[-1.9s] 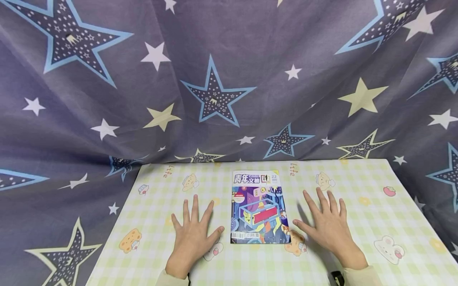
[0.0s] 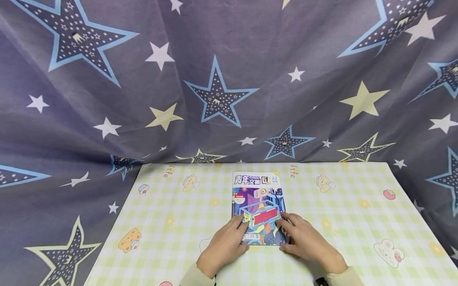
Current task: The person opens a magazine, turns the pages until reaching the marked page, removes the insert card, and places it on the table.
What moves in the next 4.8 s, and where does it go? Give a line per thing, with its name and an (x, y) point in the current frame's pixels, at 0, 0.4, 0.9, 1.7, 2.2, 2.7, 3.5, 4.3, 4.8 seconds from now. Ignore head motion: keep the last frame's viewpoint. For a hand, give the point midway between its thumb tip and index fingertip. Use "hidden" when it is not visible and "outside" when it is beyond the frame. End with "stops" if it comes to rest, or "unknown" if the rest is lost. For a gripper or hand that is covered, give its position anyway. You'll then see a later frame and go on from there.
colorful magazine: (260, 207) (260, 208) (260, 207) (258, 206) (256, 206) (239, 205) (232, 207) stops
left hand: (243, 231) (243, 232) (243, 233) (241, 210) (230, 213) (191, 218) (170, 228) (171, 224) (195, 215)
right hand: (271, 232) (272, 233) (274, 220) (253, 209) (253, 211) (264, 222) (269, 230) (274, 224) (271, 222)

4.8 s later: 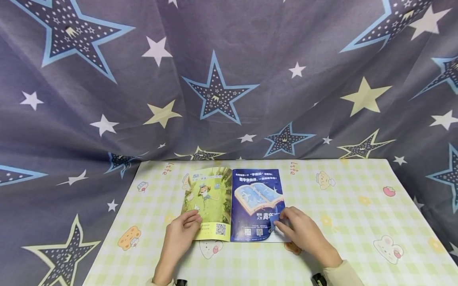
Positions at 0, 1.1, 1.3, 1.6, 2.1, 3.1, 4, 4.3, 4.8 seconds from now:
left hand: (195, 212) (242, 208) (240, 209) (226, 209) (194, 216) (168, 225) (185, 216) (208, 211) (237, 207)
right hand: (271, 220) (255, 217) (255, 217) (258, 215) (264, 225) (270, 223) (265, 211) (261, 210) (255, 211)

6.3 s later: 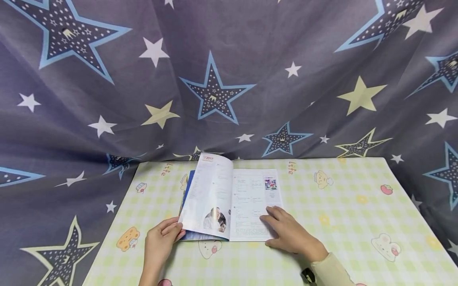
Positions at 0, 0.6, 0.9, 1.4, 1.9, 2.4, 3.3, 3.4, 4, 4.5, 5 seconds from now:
left hand: (176, 220) (167, 227) (165, 229) (164, 227) (185, 217) (225, 206) (217, 209) (209, 210) (171, 219) stops
right hand: (257, 228) (261, 227) (266, 220) (271, 208) (265, 211) (255, 210) (256, 217) (256, 222) (258, 228) (264, 225) (265, 217)

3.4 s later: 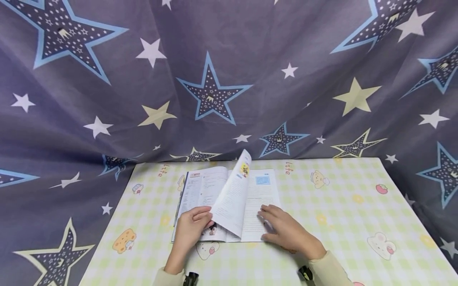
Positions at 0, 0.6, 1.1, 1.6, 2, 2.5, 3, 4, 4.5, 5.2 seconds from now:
left hand: (206, 211) (169, 220) (167, 224) (166, 222) (176, 218) (202, 211) (221, 209) (219, 215) (185, 221) (170, 225)
right hand: (254, 222) (256, 228) (261, 225) (263, 218) (267, 211) (259, 210) (251, 211) (246, 217) (251, 229) (259, 227)

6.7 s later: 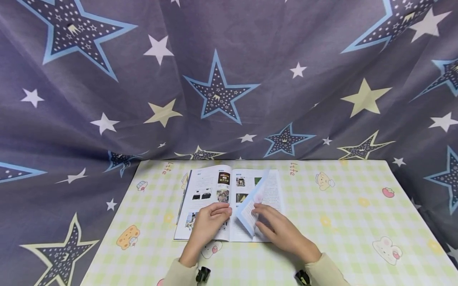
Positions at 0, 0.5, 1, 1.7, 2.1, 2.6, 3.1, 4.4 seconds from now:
left hand: (225, 206) (228, 209) (202, 209) (176, 217) (172, 218) (172, 217) (189, 214) (232, 214)
right hand: (248, 216) (247, 218) (253, 225) (259, 229) (261, 230) (266, 220) (266, 207) (248, 216)

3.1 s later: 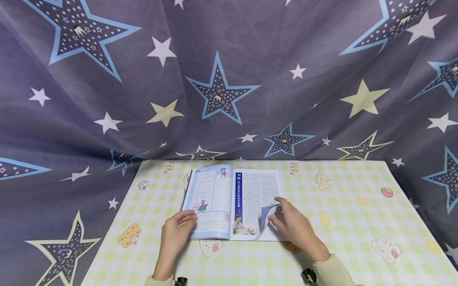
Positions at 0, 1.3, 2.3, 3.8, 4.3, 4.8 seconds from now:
left hand: (190, 213) (233, 212) (200, 215) (187, 212) (214, 207) (233, 207)
right hand: (266, 206) (249, 215) (256, 224) (269, 215) (259, 211) (250, 215)

